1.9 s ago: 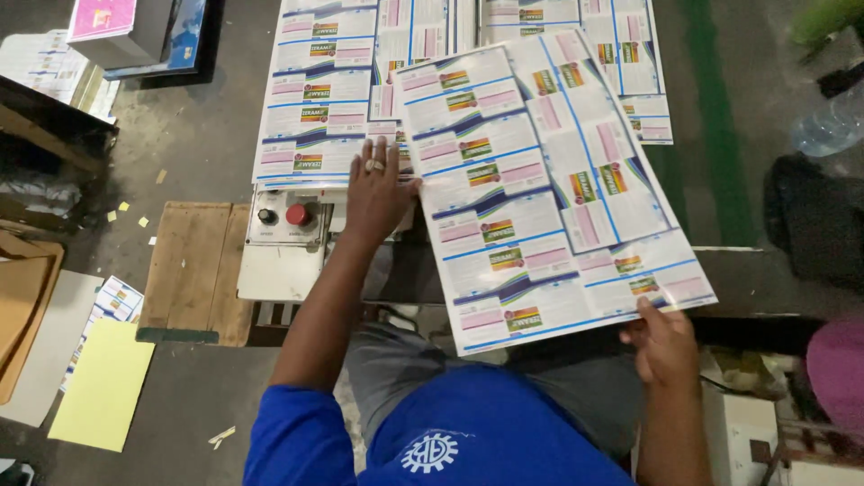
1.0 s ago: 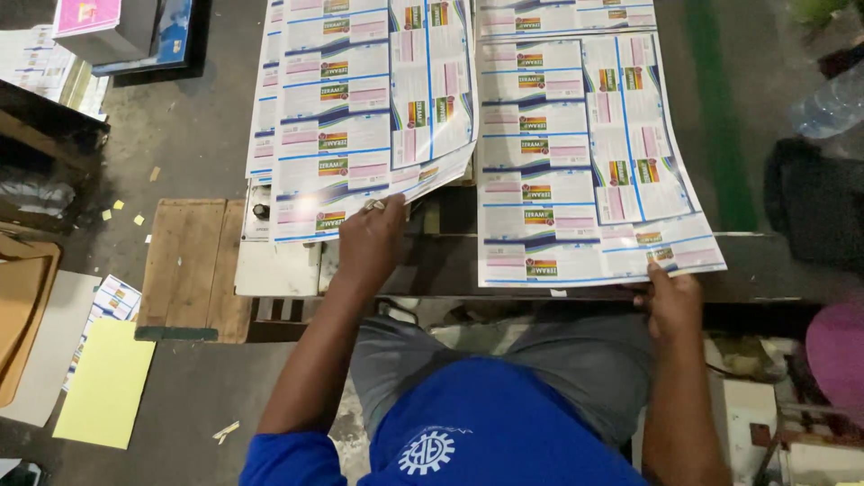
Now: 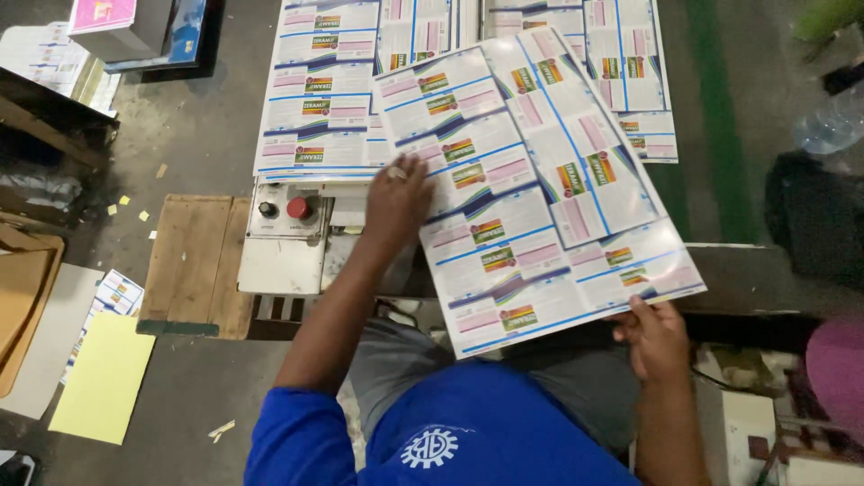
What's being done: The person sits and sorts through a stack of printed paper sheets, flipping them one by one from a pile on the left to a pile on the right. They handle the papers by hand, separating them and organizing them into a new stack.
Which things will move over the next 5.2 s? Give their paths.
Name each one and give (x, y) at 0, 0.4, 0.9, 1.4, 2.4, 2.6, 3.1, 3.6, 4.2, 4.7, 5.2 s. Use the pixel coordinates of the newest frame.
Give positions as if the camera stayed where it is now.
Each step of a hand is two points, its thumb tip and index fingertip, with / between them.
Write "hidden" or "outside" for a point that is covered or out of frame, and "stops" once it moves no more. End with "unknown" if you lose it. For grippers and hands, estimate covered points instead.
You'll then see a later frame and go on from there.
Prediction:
printed label sheet: (529, 192) (614, 208) (595, 186) (575, 32) (575, 32) (575, 32) (575, 32) hidden hidden hidden hidden
printed label sheet: (354, 65) (372, 73) (383, 100) (392, 134) (611, 215) (617, 221) (586, 173) (584, 11) stops
printed label sheet: hidden hidden hidden (281, 76) (363, 76) (366, 81) (371, 101) (415, 140) (531, 208) (626, 224) (606, 212)
printed label sheet: hidden hidden hidden hidden hidden hidden hidden (289, 79) (289, 79) (365, 70) (370, 86)
left hand: (432, 187)/(422, 164) (387, 194)/(383, 168) (395, 203)/(395, 197) (442, 245)/(447, 224) (400, 192)/(391, 162) (382, 181)/(383, 172) (404, 202)/(402, 204) (484, 264)/(482, 252) (459, 219)/(454, 203) (427, 176)/(394, 133) (413, 217)/(392, 160)
right hand: (633, 299)/(625, 291) (689, 340)/(686, 328) (658, 310)/(653, 306) (629, 289)/(637, 274) (681, 335)/(679, 329) (684, 347)/(682, 341) (648, 281)/(644, 276) (609, 296)/(607, 280) (645, 298)/(645, 291) (718, 348)/(722, 340) (677, 323)/(680, 312)

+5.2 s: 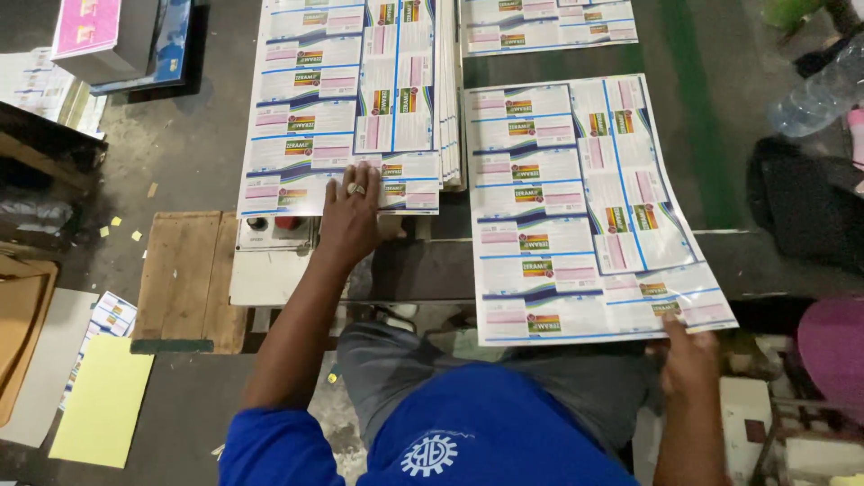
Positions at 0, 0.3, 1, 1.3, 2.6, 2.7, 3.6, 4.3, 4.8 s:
printed label sheet: (586, 209) (574, 144) (556, 30) (556, 30) (556, 30) hidden hidden hidden hidden
printed label sheet: (346, 97) (339, 94) (421, 164) (500, 178) (561, 103) (561, 103) (561, 103) (561, 103) hidden
printed label sheet: hidden hidden (288, 66) (288, 66) (330, 88) (363, 90) (596, 186) (580, 136) (583, 26)
printed label sheet: hidden hidden hidden hidden hidden hidden (348, 84) (358, 108) (392, 112)
left hand: (400, 224)/(375, 169) (362, 202)/(363, 193) (481, 293)/(486, 261) (424, 217)/(414, 192) (359, 214)/(363, 191) (417, 237)/(426, 214) (378, 211)/(374, 191) (382, 230)/(382, 213) (441, 224)/(446, 207)
right hand: (668, 314)/(670, 303) (646, 225)/(646, 219) (514, 280)/(507, 262) (607, 263)/(604, 254) (623, 255)/(633, 241) (581, 265)/(578, 248) (687, 314)/(685, 307) (646, 261)/(644, 258) (555, 270)/(549, 251)

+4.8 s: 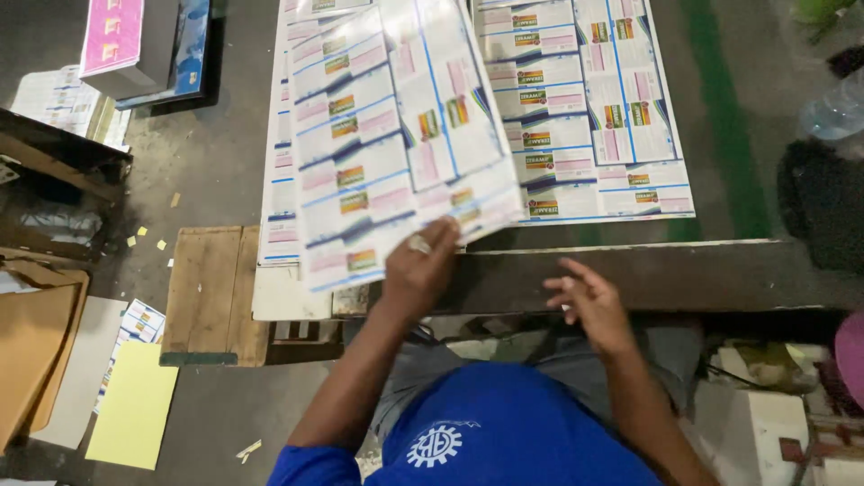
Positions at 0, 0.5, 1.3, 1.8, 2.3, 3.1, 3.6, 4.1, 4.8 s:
printed label sheet: (398, 138) (511, 198) (597, 180) (561, 105) (561, 105) (561, 105) (561, 105) hidden hidden
printed label sheet: (281, 149) (281, 149) (367, 122) (344, 127) (431, 184) (608, 196) (585, 164) (550, 41) (550, 41)
printed label sheet: hidden hidden hidden (412, 179) (412, 179) (358, 125) (359, 125) (395, 167) (582, 202)
printed label sheet: hidden hidden hidden hidden hidden hidden (418, 204) (418, 204) (366, 142)
left hand: (451, 241)/(455, 225) (434, 261)/(434, 238) (383, 237)/(389, 223) (350, 217)/(351, 200) (507, 303)/(506, 273) (375, 214)/(373, 211) (366, 219)/(364, 209) (477, 280)/(480, 260) (416, 271)/(403, 231)
right hand: (569, 282)/(562, 262) (630, 288)/(627, 278) (691, 322)/(689, 313) (658, 268)/(661, 255) (543, 287)/(533, 281) (711, 331)/(710, 320) (665, 283)/(662, 278) (570, 292)/(564, 272) (676, 308)/(674, 298)

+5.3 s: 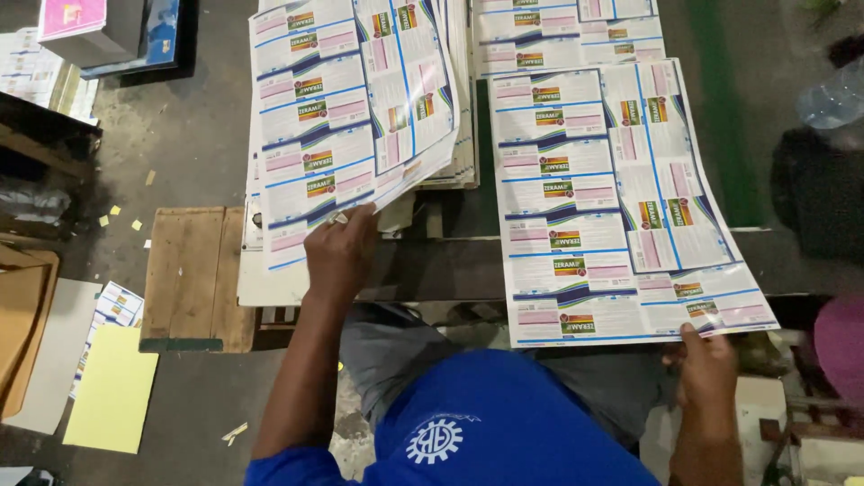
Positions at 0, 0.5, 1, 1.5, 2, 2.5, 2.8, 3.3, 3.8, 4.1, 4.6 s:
printed label sheet: (621, 203) (587, 148) (559, 23) (559, 23) (559, 23) (559, 23) hidden hidden hidden hidden hidden
printed label sheet: (354, 119) (350, 133) (429, 188) (553, 197) (609, 214) (584, 173) (573, 132) (545, 74) stops
printed label sheet: hidden hidden (276, 98) (327, 84) (340, 97) (343, 104) (335, 99) (380, 187) (451, 209) (552, 182) (603, 201)
printed label sheet: hidden hidden hidden hidden hidden hidden (246, 115) (246, 115) (246, 115) (299, 126) (319, 113)
left hand: (371, 216)/(370, 207) (385, 240)/(382, 227) (508, 308)/(509, 285) (398, 205)/(368, 164) (363, 192)/(360, 189) (367, 206)/(363, 203) (343, 194)/(348, 187) (484, 286)/(493, 262) (464, 272)/(460, 258) (422, 250)/(397, 208) (385, 219)/(380, 184)
right hand: (686, 327)/(685, 317) (647, 267)/(646, 259) (542, 291)/(530, 285) (658, 304)/(659, 295) (693, 335)/(693, 325) (655, 275)/(652, 268) (656, 252)/(663, 237) (539, 287)/(531, 267) (583, 277)/(578, 272) (659, 286)/(657, 280) (702, 318)/(701, 308)

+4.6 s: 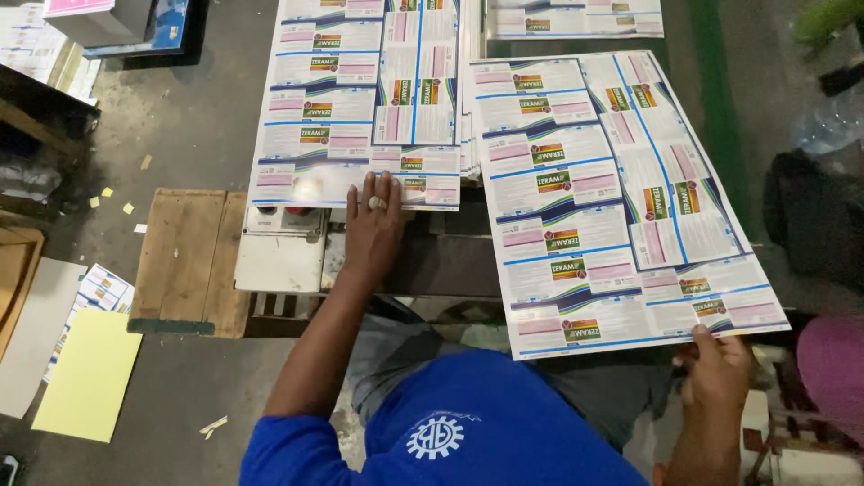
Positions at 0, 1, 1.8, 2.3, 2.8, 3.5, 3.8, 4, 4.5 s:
printed label sheet: (614, 203) (575, 48) outside outside outside hidden hidden hidden hidden
printed label sheet: (359, 92) (341, 70) (544, 110) (615, 135) (603, 83) outside stops
printed label sheet: hidden hidden (341, 92) (362, 91) (363, 101) (491, 135) (560, 164) (617, 166) (598, 127)
printed label sheet: hidden hidden hidden hidden hidden (338, 94) (379, 95) (387, 90) (390, 101)
left hand: (395, 214)/(392, 179) (371, 216)/(373, 202) (492, 247)/(488, 218) (407, 224)/(397, 180) (395, 205)/(380, 209) (540, 287)/(545, 252) (455, 243)/(444, 206) (414, 244)/(399, 190) (389, 216)/(390, 211)
right hand: (698, 326)/(698, 317) (627, 120)/(621, 114) (582, 247)/(579, 240) (662, 243)/(660, 239) (643, 192)/(644, 178) (551, 255)/(537, 245) (647, 269)/(645, 261) (692, 277)/(692, 267) (661, 219)/(656, 214)

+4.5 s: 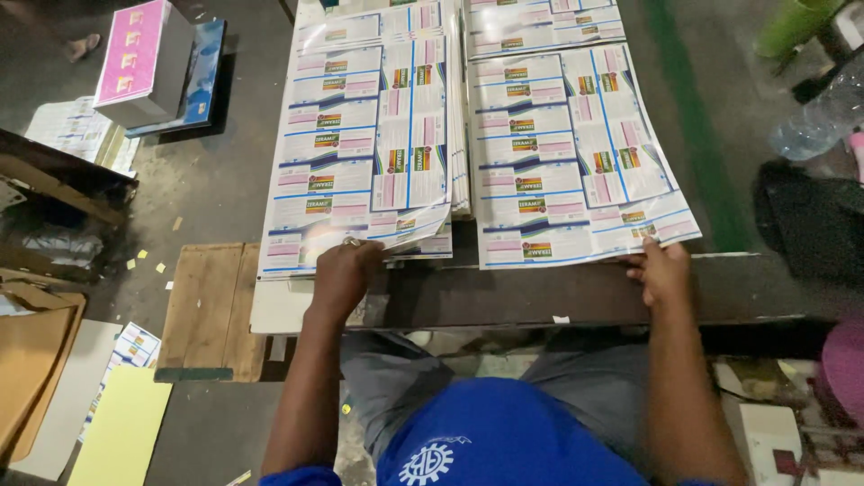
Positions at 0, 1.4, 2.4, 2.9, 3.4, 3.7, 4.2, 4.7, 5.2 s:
printed label sheet: (572, 154) (552, 48) (552, 48) hidden hidden hidden hidden hidden hidden
printed label sheet: (362, 151) (608, 204) (565, 11) (565, 11) (565, 11) (565, 11) (565, 11) (565, 11) hidden
printed label sheet: hidden (367, 141) (389, 172) (501, 210) (599, 218) (622, 194) (584, 158) (565, 109) (552, 13)
printed label sheet: hidden hidden hidden (339, 147) (363, 143) (363, 151) (368, 159) (364, 166) (408, 163)
left hand: (375, 252)/(376, 248) (399, 272)/(387, 239) (433, 276)/(433, 267) (463, 280)/(464, 261) (396, 259)/(392, 233) (381, 253)/(383, 240) (383, 264)/(386, 249) (383, 276)/(387, 260) (464, 279)/(467, 261)
right hand: (646, 236)/(641, 231) (698, 315)/(698, 308) (601, 274)/(601, 259) (586, 294)/(579, 283) (703, 316)/(703, 304) (712, 324)/(711, 309) (643, 271)/(643, 262) (619, 185)/(617, 176) (517, 279)/(513, 253)

